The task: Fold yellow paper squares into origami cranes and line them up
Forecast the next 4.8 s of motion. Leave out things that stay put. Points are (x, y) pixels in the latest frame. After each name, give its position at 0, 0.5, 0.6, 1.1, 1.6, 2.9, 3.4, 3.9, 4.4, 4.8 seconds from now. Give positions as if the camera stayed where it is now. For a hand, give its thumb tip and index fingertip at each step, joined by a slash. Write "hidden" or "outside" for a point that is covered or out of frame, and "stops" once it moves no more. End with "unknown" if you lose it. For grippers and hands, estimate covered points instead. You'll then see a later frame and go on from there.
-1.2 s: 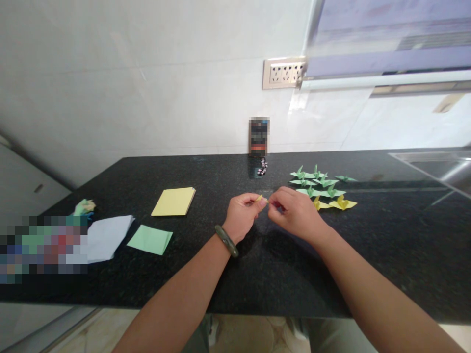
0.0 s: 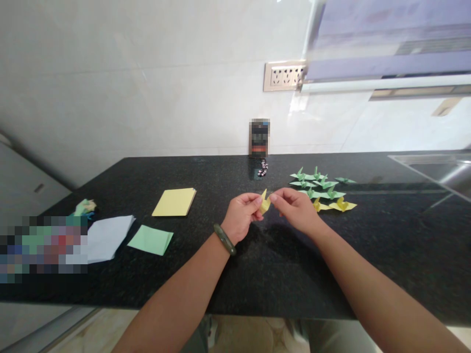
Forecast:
yellow origami crane: (265, 203) (267, 200) (266, 199) (267, 207) (268, 207) (267, 195) (267, 194) (268, 194) (270, 192) (271, 187)
left hand: (266, 199)/(263, 201) (267, 199)/(263, 202) (268, 200)/(263, 205) (268, 205)/(265, 212) (268, 205)/(263, 213) (260, 196)/(266, 200) (258, 194)/(264, 199) (257, 193)/(264, 199) (255, 191)/(261, 199) (245, 186)/(259, 198)
right hand: (271, 196)/(272, 205) (274, 197)/(277, 205) (274, 198)/(275, 206) (270, 199)/(269, 206) (267, 207)/(275, 213) (271, 194)/(274, 202) (274, 191)/(277, 203) (274, 191)/(278, 203) (276, 189)/(284, 205) (279, 189)/(283, 202)

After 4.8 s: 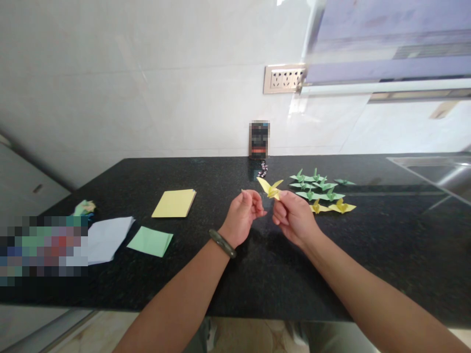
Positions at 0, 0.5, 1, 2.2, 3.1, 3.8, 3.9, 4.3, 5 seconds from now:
yellow origami crane: (271, 189) (267, 196) (269, 194) (266, 201) (268, 196) (336, 214) (348, 217) (353, 218) (344, 219)
left hand: (245, 188)/(259, 200) (255, 192)/(260, 202) (255, 194)/(259, 201) (254, 189)/(258, 204) (255, 193)/(258, 204) (322, 211)/(319, 218) (332, 213)/(329, 219) (343, 213)/(337, 220) (333, 215)/(330, 220)
right hand: (279, 191)/(282, 204) (276, 192)/(284, 211) (283, 186)/(288, 208) (278, 192)/(282, 206) (281, 188)/(283, 208) (350, 213)/(354, 226) (360, 216)/(366, 229) (358, 215)/(373, 226) (347, 215)/(362, 224)

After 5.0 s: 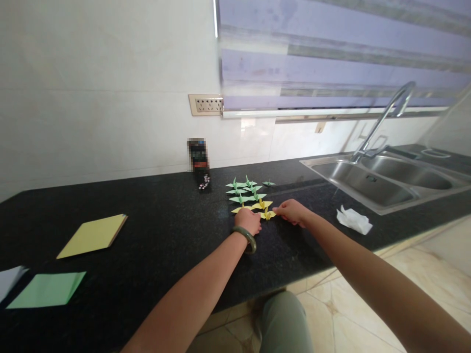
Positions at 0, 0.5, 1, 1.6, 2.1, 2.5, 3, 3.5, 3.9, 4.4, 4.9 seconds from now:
yellow paper square: (93, 235) (93, 235) (93, 235) (93, 235) (94, 237) (95, 238) (99, 236) (108, 232) (135, 206) (187, 214) (190, 218)
left hand: (260, 213)/(259, 218) (260, 215)/(259, 220) (205, 261)/(203, 271) (138, 345)/(139, 307) (139, 346)/(140, 305) (143, 345)/(142, 305) (72, 264)/(77, 260) (92, 241)/(98, 242) (91, 205)/(108, 210) (184, 206)/(194, 203) (178, 211)/(193, 205)
right hand: (271, 210)/(280, 215) (275, 206)/(279, 215) (272, 196)/(273, 199) (99, 254)/(113, 243) (115, 239)/(120, 239) (109, 245)/(119, 242) (114, 244)/(114, 241) (113, 231)/(115, 237) (155, 199)/(150, 199) (203, 215)/(201, 217) (203, 208)/(206, 212)

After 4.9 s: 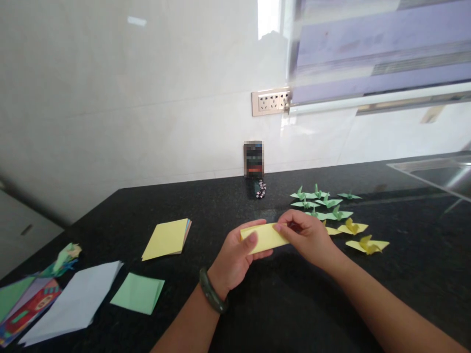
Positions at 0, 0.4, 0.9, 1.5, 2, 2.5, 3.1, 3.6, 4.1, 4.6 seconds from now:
left hand: (259, 232)/(266, 222) (262, 233)/(263, 224) (258, 230)/(257, 232) (260, 232)/(259, 232) (260, 231)/(256, 228) (259, 229)/(256, 229) (259, 231)/(258, 232) (262, 237)/(265, 239) (260, 237)/(265, 237) (261, 232)/(264, 235)
right hand: (277, 226)/(280, 230) (273, 221)/(275, 221) (273, 222)/(277, 228) (274, 221)/(277, 227) (274, 221)/(278, 227) (274, 219)/(278, 227) (274, 220)/(278, 228) (271, 230)/(276, 238) (271, 229)/(275, 235) (262, 237)/(263, 232)

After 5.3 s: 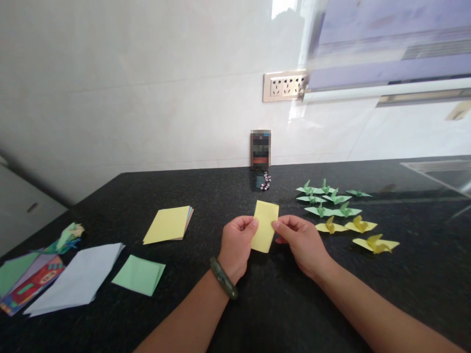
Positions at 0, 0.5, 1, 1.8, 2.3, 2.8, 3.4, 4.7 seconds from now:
yellow paper square: (264, 226) (266, 246) (265, 248) (253, 231) (266, 242) (269, 237) (268, 224) (261, 235)
left hand: (261, 219)/(261, 223) (270, 227)/(260, 217) (254, 213)/(248, 208) (245, 207)/(245, 215) (261, 217)/(260, 226) (265, 226)/(267, 215) (241, 212)/(249, 214) (258, 212)/(268, 216)
right hand: (272, 221)/(273, 228) (268, 230)/(271, 238) (267, 233)/(270, 240) (272, 231)/(273, 238) (272, 226)/(272, 237) (275, 230)/(274, 238) (282, 223)/(280, 229) (270, 225)/(271, 240)

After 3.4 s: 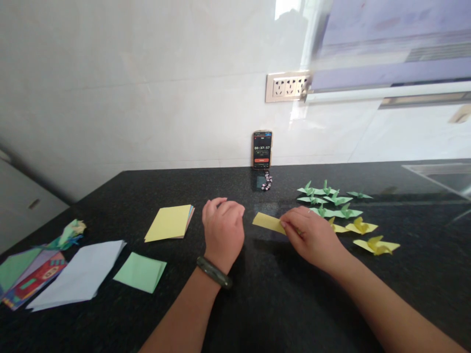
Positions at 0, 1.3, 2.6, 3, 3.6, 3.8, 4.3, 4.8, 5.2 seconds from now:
yellow paper square: (269, 224) (263, 235) (263, 229) (265, 229) (266, 232) (267, 232) (268, 234) (272, 239) (271, 237)
left hand: (243, 212)/(251, 213) (260, 212)/(270, 216) (249, 209)/(275, 217) (279, 233)/(286, 227) (275, 228)/(286, 226) (276, 229)/(285, 229) (278, 230)/(287, 232) (273, 231)/(276, 234) (273, 229)/(275, 232)
right hand: (284, 223)/(281, 229) (272, 225)/(272, 240) (271, 229)/(274, 233) (273, 229)/(277, 233) (272, 228)/(279, 224) (275, 225)/(276, 223) (278, 223)/(278, 229) (278, 227)/(274, 232) (277, 225)/(275, 232)

